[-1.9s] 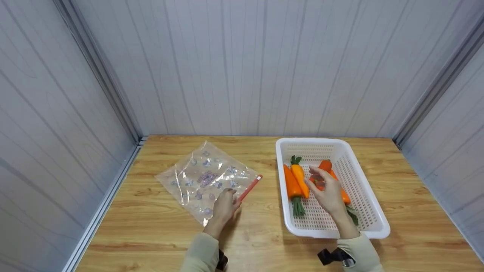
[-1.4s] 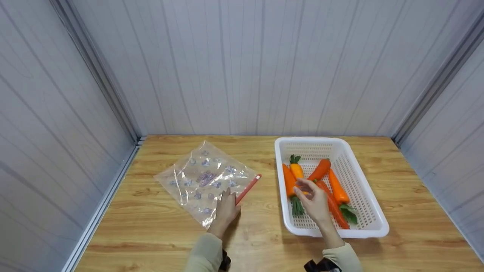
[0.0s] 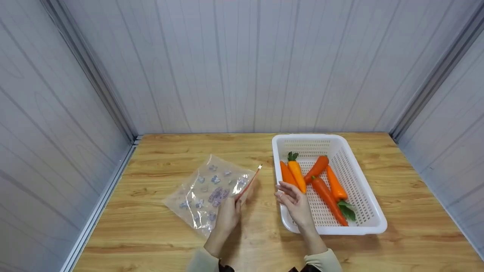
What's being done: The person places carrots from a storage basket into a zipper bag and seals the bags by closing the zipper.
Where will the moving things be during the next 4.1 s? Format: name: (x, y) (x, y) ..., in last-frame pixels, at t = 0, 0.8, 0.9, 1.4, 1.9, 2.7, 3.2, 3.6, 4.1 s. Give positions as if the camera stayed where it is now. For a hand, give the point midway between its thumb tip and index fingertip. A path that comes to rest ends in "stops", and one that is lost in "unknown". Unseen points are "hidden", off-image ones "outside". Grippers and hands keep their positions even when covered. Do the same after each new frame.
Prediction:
clear zipper bag with red seal: (212, 195) (231, 196) (232, 195) (234, 198) (238, 200) (242, 200) stops
left hand: (239, 197) (254, 198) (256, 198) (258, 196) (251, 194) (249, 189) (252, 188) stops
right hand: (277, 187) (267, 189) (265, 189) (266, 189) (271, 191) (276, 193) (277, 191) (288, 187) (295, 171)

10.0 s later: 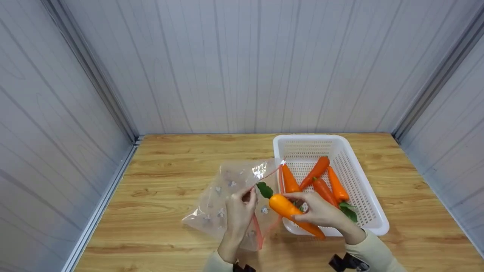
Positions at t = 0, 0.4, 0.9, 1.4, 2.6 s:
light orange carrot with leaves: (293, 213) (288, 208) (281, 204) (230, 193) hidden
right hand: (283, 205) (280, 201) (276, 198) (277, 186) unknown

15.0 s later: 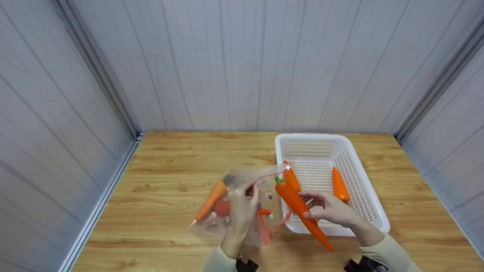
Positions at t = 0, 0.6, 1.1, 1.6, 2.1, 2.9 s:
long dark orange carrot: (301, 211) (289, 209) (285, 202) (269, 208) (225, 218) (224, 220)
right hand: (297, 203) (284, 204) (280, 198) (275, 197) (282, 182) (291, 159)

